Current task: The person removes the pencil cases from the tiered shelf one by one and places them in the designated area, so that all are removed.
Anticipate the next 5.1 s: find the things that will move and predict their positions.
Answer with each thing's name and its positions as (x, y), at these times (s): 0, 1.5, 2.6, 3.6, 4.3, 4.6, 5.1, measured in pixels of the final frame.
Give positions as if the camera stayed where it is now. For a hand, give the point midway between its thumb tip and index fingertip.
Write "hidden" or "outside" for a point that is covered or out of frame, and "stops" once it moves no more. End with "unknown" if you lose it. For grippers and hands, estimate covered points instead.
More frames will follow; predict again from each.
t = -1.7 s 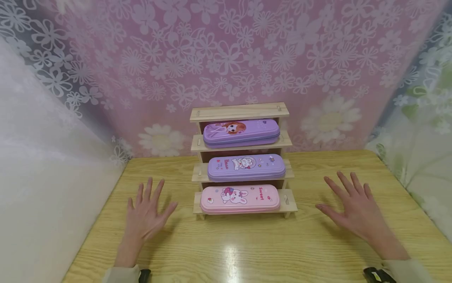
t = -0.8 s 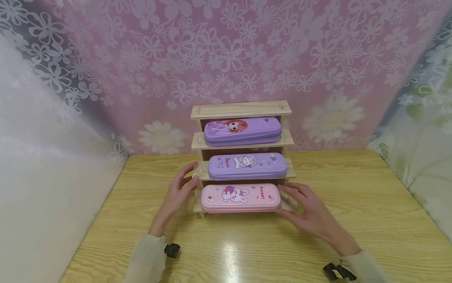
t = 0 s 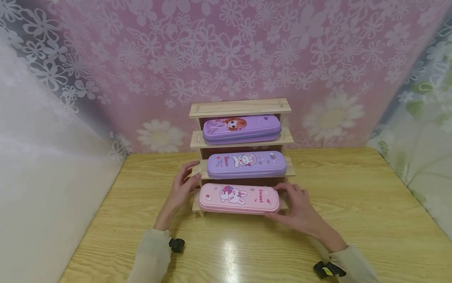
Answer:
pink bunny pencil case: (239, 198) (304, 196) (372, 172) (380, 171) stops
right hand: (274, 202) (341, 198) (402, 184) (402, 189) (363, 165) (328, 162) (291, 165)

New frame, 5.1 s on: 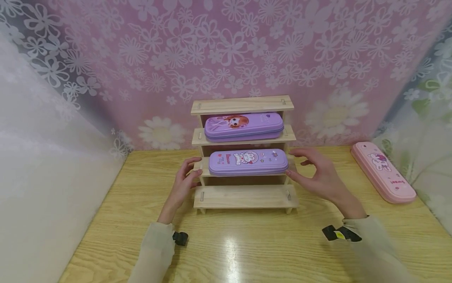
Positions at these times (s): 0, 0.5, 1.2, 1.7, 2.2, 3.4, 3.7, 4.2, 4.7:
lavender bunny pencil case: (249, 162) (249, 165) (246, 171) (269, 175) (305, 175) (352, 163) (353, 167) stops
right hand: (294, 164) (275, 168) (271, 176) (292, 182) (326, 185) (364, 176) (365, 179) (356, 171) (322, 162)

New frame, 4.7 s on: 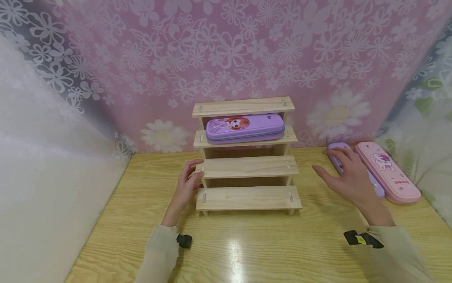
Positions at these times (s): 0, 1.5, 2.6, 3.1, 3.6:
purple cartoon girl pencil case: (245, 127) (244, 130) (259, 146) (312, 145) (334, 154)
right hand: (324, 162) (274, 137) (281, 158) (329, 159) (351, 166)

